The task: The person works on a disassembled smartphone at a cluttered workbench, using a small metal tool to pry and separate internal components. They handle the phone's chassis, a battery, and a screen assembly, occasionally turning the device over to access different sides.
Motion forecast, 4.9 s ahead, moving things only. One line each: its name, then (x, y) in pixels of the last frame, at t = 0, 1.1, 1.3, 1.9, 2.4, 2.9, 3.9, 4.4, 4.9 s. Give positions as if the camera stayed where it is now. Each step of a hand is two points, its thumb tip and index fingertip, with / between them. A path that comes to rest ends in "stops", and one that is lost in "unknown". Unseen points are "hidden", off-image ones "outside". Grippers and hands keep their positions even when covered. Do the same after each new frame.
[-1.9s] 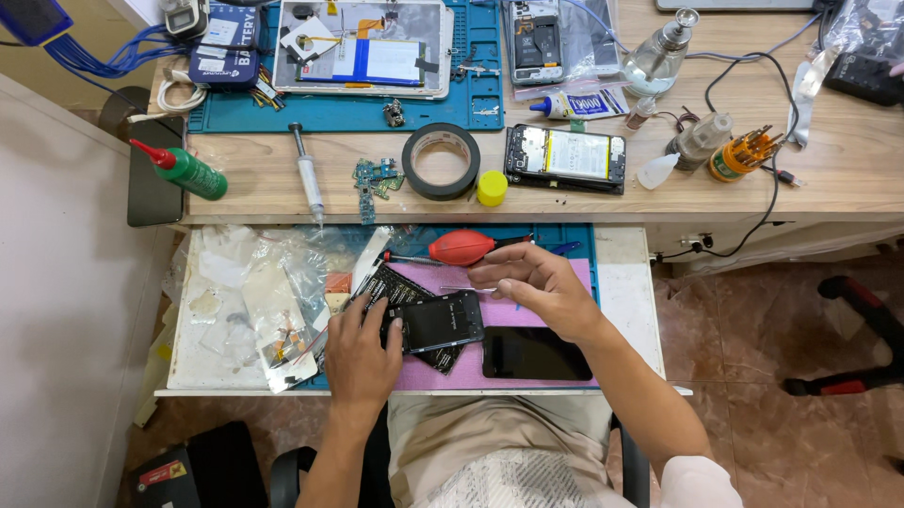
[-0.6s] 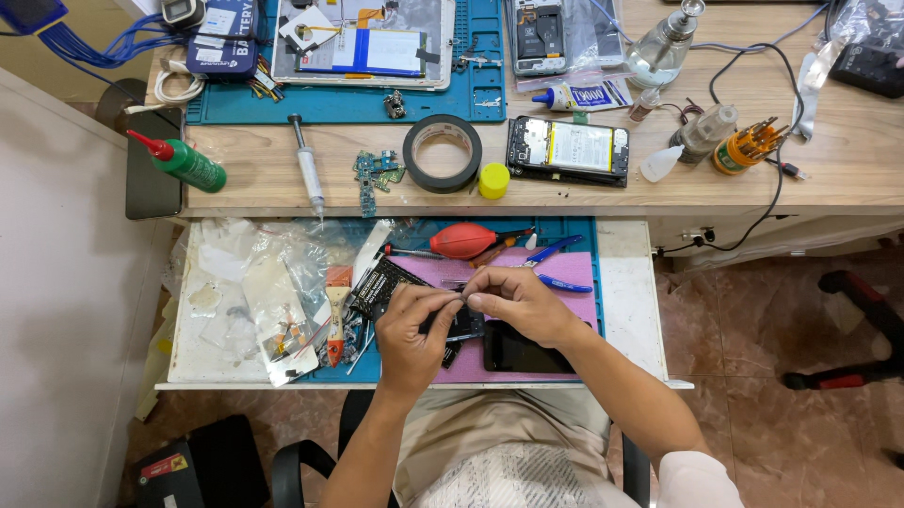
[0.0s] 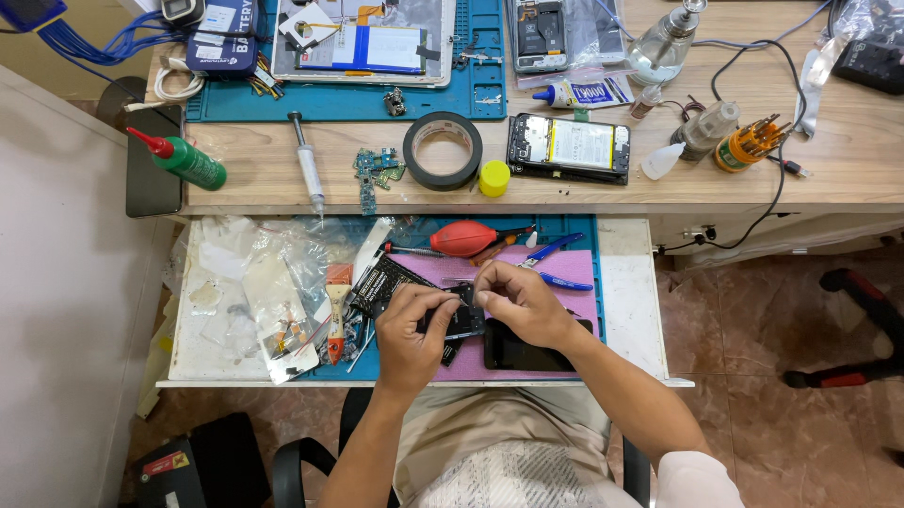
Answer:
black phone back housing: (452, 315) (451, 316) (450, 315) (447, 316) (426, 317) (422, 318) (467, 343) (477, 352) (473, 352)
left hand: (454, 298)/(457, 299) (454, 299)/(453, 302) (447, 297)/(447, 302) (453, 304)/(453, 304) (387, 311)/(375, 288) (389, 313)/(374, 295) (447, 321)/(435, 320) (467, 343)/(453, 346) (467, 343)/(453, 348)
right hand: (477, 294)/(475, 297) (462, 305)/(466, 307) (469, 295)/(470, 299) (461, 305)/(463, 309) (459, 302)/(456, 289) (454, 292)/(446, 278) (497, 309)/(489, 296) (490, 328)/(487, 327) (476, 332)/(480, 339)

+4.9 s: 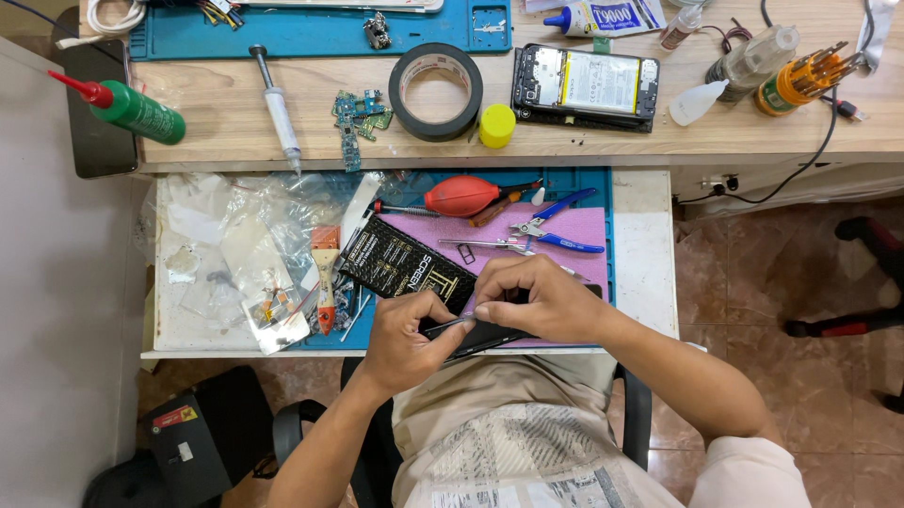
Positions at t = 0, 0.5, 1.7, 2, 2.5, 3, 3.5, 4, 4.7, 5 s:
black phone back housing: (473, 332) (473, 331) (471, 339) (472, 340) (471, 293) (483, 235) (476, 239) (462, 248) (462, 273) (454, 281)
left hand: (466, 320)/(451, 326) (466, 318)/(449, 325) (465, 329)/(451, 336) (467, 329)/(453, 337) (465, 294)/(448, 303) (498, 230)/(477, 241) (489, 234)/(473, 251) (458, 245)/(439, 249) (441, 254)/(439, 236) (437, 244)/(444, 236)
right hand: (477, 310)/(481, 318) (478, 310)/(479, 317) (477, 320)/(482, 325) (478, 324)/(485, 328) (477, 282)/(484, 262) (501, 245)/(493, 233) (501, 241)/(486, 229) (495, 228)/(486, 217) (479, 254)/(470, 217) (449, 266)/(444, 257)

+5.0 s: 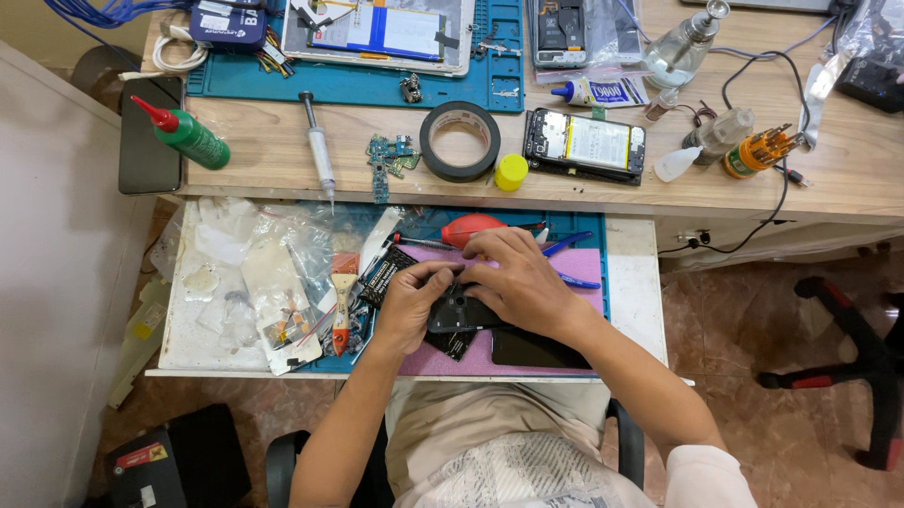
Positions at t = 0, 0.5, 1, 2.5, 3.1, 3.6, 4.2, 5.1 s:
black phone back housing: (470, 303) (466, 303) (469, 298) (490, 303) (497, 298) (492, 293) (490, 294) (483, 303)
left hand: (456, 269)/(460, 263) (442, 260)/(451, 264) (440, 257)/(449, 252) (464, 266)/(469, 267) (477, 286)/(467, 267) (473, 282)/(465, 269) (470, 280)/(463, 268) (465, 283)/(459, 284)
right hand: (467, 289)/(464, 279) (452, 279)/(455, 275) (464, 258)/(471, 256) (480, 267)/(480, 262) (492, 254)/(493, 252) (490, 267)/(492, 268) (487, 267)/(486, 272) (481, 276)/(487, 284)

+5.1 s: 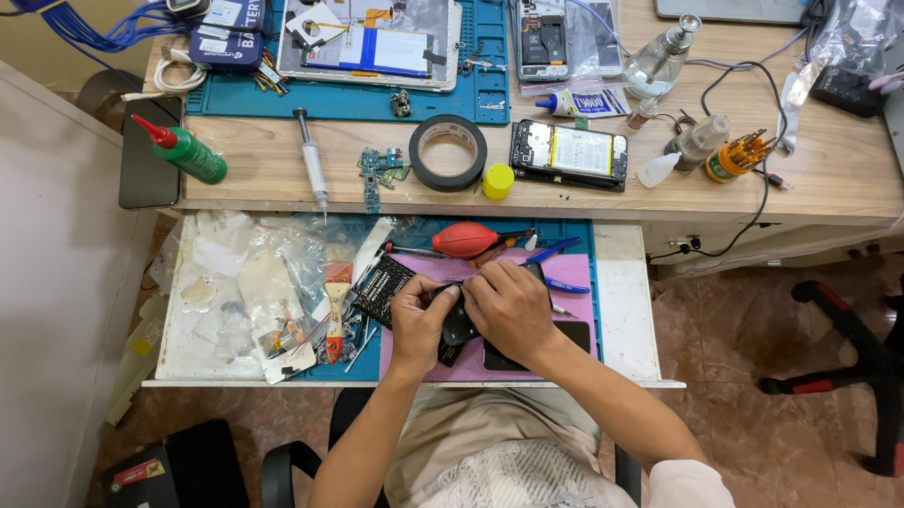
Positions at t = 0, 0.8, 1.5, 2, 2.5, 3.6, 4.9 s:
right hand: (469, 283)/(475, 290) (467, 279)/(477, 282) (466, 286)/(482, 284) (469, 287)/(482, 285) (470, 282)/(480, 286) (463, 334)/(469, 295) (475, 293)/(481, 284)

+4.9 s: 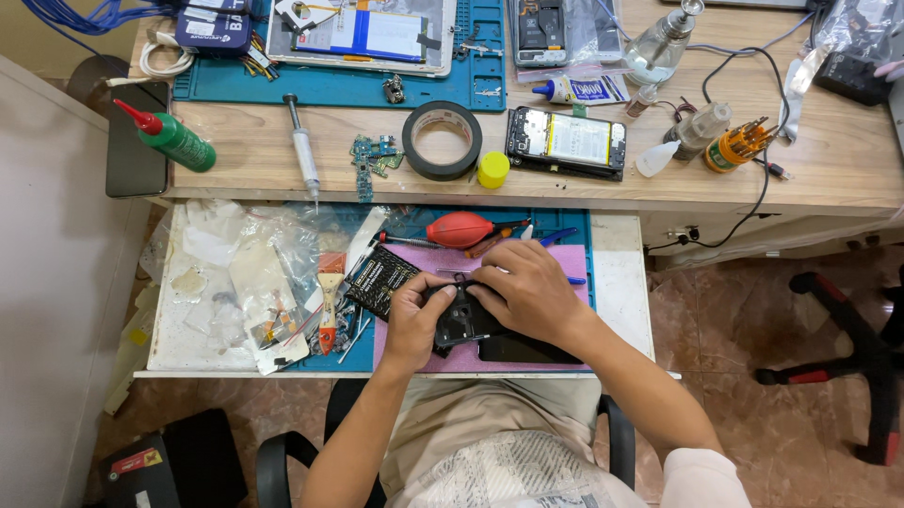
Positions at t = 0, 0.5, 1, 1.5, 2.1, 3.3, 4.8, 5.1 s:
black phone back housing: (476, 310) (475, 313) (476, 318) (455, 309) (348, 304) (357, 312) (448, 257) (498, 237)
left hand: (451, 290)/(453, 284) (459, 294)/(459, 287) (457, 293)/(457, 290) (420, 294)/(418, 292) (300, 307)/(297, 312) (309, 315)/(307, 319) (412, 245)/(410, 241) (482, 239)/(482, 234)
right hand: (469, 285)/(475, 275) (462, 281)/(477, 282) (475, 287)/(479, 285) (474, 273)/(472, 253) (437, 314)/(429, 308) (434, 324)/(423, 311) (570, 280)/(533, 267) (553, 243)/(514, 234)

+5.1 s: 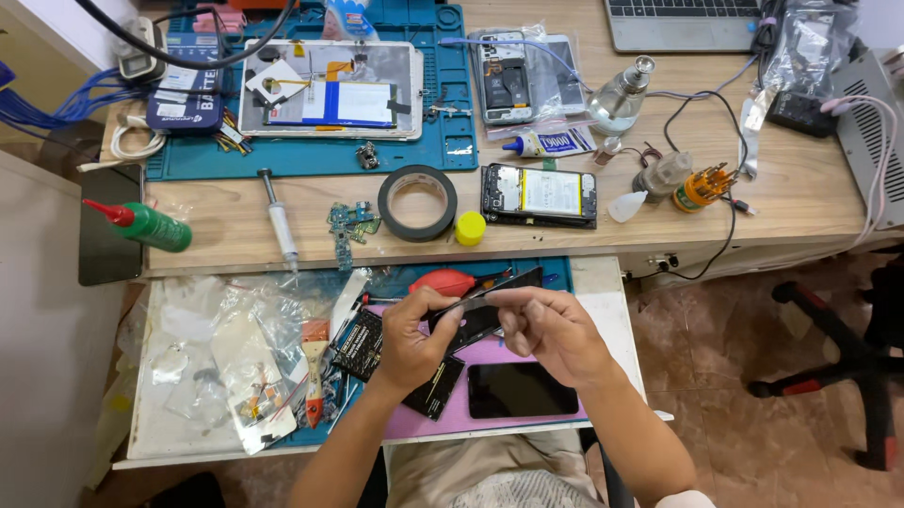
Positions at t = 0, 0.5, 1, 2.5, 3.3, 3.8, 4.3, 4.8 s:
black phone back housing: (477, 305) (478, 295) (477, 316) (486, 321) (487, 321) (488, 321) (489, 322) (494, 326)
left hand: (462, 308)/(462, 303) (461, 307)/(457, 309) (463, 311)/(462, 309) (468, 319)/(455, 318) (468, 320)/(463, 316) (469, 320)/(465, 322) stops
right hand: (531, 309)/(493, 298) (490, 304)/(479, 297) (511, 299)/(506, 277) (509, 322)/(483, 310) (508, 323)/(481, 313) (508, 320)/(482, 312) (507, 320)/(481, 310) (502, 332)/(487, 312)

